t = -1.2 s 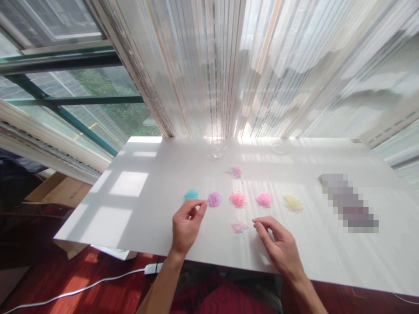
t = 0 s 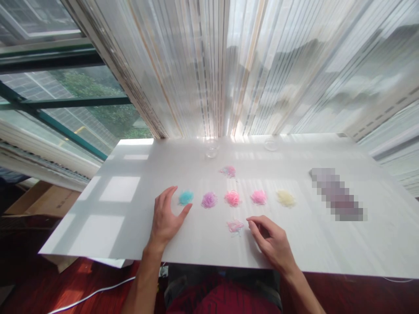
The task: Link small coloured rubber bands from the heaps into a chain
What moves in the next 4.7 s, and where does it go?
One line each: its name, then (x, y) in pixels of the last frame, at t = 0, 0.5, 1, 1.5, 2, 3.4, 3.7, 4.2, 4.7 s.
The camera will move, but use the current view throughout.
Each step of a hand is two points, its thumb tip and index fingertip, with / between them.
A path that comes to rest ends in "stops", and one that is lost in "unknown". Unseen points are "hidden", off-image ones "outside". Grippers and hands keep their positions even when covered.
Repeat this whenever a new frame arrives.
left hand: (189, 203)/(180, 188) (194, 201)/(195, 190) (192, 201)/(195, 193) (192, 201)/(195, 196) (189, 205)/(190, 198) (231, 234)/(233, 227) (231, 231)/(233, 224) (233, 231)/(237, 226) (233, 230)/(239, 226)
right hand: (251, 223)/(246, 225) (250, 224)/(246, 225) (251, 222)/(247, 223) (250, 223)/(246, 224) (251, 223)/(247, 224) (245, 227)/(243, 230) (249, 228)/(243, 229) (246, 231)/(244, 235) (247, 233)/(246, 238)

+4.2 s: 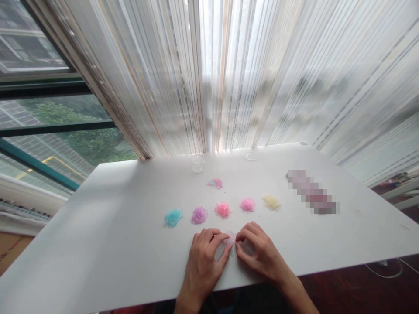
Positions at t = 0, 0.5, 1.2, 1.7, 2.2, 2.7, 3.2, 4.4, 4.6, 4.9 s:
left hand: (227, 245)/(230, 237) (226, 243)/(232, 237) (228, 245)/(232, 240) (230, 244)/(234, 243) (230, 243)/(234, 242) (230, 243)/(233, 244) (227, 242)/(230, 243) (172, 224)/(178, 211) (214, 241)/(221, 228) (222, 237)/(229, 228)
right hand: (240, 242)/(238, 246) (241, 243)/(240, 248) (240, 242)/(239, 247) (242, 240)/(242, 245) (237, 242)/(234, 240) (239, 241)/(238, 244) (240, 240)/(237, 241) stops

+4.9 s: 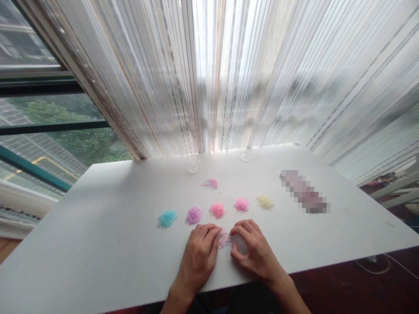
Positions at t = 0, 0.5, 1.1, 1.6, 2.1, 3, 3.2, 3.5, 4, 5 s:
left hand: (216, 236)/(223, 227) (213, 238)/(224, 230) (221, 244)/(225, 232) (220, 247)/(223, 243) (220, 246)/(224, 243) (220, 242)/(224, 238) (221, 243)/(224, 237) (224, 243)/(227, 240) (184, 236)/(187, 235) (161, 221)/(164, 216)
right hand: (237, 242)/(230, 237) (235, 238)/(232, 239) (235, 238)/(233, 239) (237, 232)/(234, 234) (235, 238)/(232, 240) (235, 241)/(234, 243) (236, 239)/(235, 243) (234, 242)/(230, 245) (238, 237)/(234, 236) (238, 235)/(233, 235)

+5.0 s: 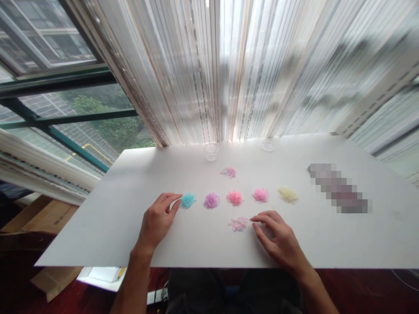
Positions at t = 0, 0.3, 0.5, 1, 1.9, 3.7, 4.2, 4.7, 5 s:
small tangle of mixed pastel rubber bands: (239, 223) (239, 223) (241, 224) (241, 223) (243, 223) (242, 215) (242, 215) (239, 215) (238, 218)
left hand: (182, 201)/(185, 198) (235, 229)/(237, 216) (240, 228)/(242, 214) (239, 226)/(242, 217) (238, 225)/(241, 226) unknown
right hand: (256, 223)/(251, 222) (258, 222)/(251, 219) (254, 221)/(251, 221) (256, 220)/(253, 223) (253, 226)/(251, 229) (270, 190)/(267, 192) (272, 190)/(268, 191) (250, 207)/(247, 209) (246, 209)/(243, 211)

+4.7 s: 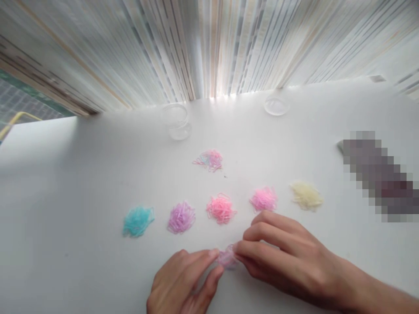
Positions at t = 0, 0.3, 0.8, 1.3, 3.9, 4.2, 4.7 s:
left hand: (210, 262)/(214, 259) (210, 261)/(216, 263) (168, 232)/(173, 226) (167, 230)/(172, 222) (209, 255)/(221, 248) (217, 279)/(219, 253) (216, 263)/(223, 257)
right hand: (248, 252)/(241, 255) (239, 255)/(233, 258) (239, 259)/(228, 263) (240, 261)/(228, 268) (299, 206)/(290, 207) (247, 270)/(238, 268) (243, 265)/(238, 267)

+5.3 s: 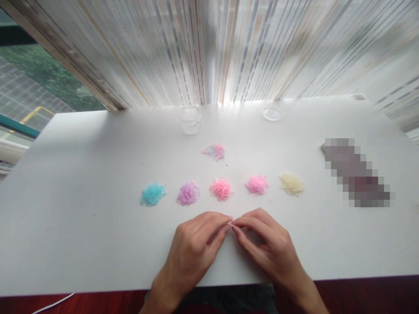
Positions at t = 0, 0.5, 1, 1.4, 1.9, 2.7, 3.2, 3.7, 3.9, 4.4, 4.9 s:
yellow rubber band: hidden hidden hidden (303, 192) (303, 182) hidden hidden hidden hidden hidden hidden
left hand: (225, 226)/(233, 221) (221, 228)/(227, 224) (228, 236)/(234, 233) (210, 230)/(215, 229) (212, 226)/(215, 224) (211, 226)/(217, 219) (223, 227)/(228, 219) (230, 230)/(236, 228) (231, 230)/(237, 226) (223, 225)/(228, 223) (217, 221)/(224, 216)
right hand: (239, 225)/(233, 226) (238, 226)/(233, 226) (241, 232)/(236, 234) (308, 198)/(306, 196) (309, 185)/(306, 181) (235, 230)/(229, 227) (239, 227)/(235, 230) (246, 232)/(240, 232) (267, 223)/(263, 225) (317, 182)/(313, 187) (316, 191)/(309, 192)

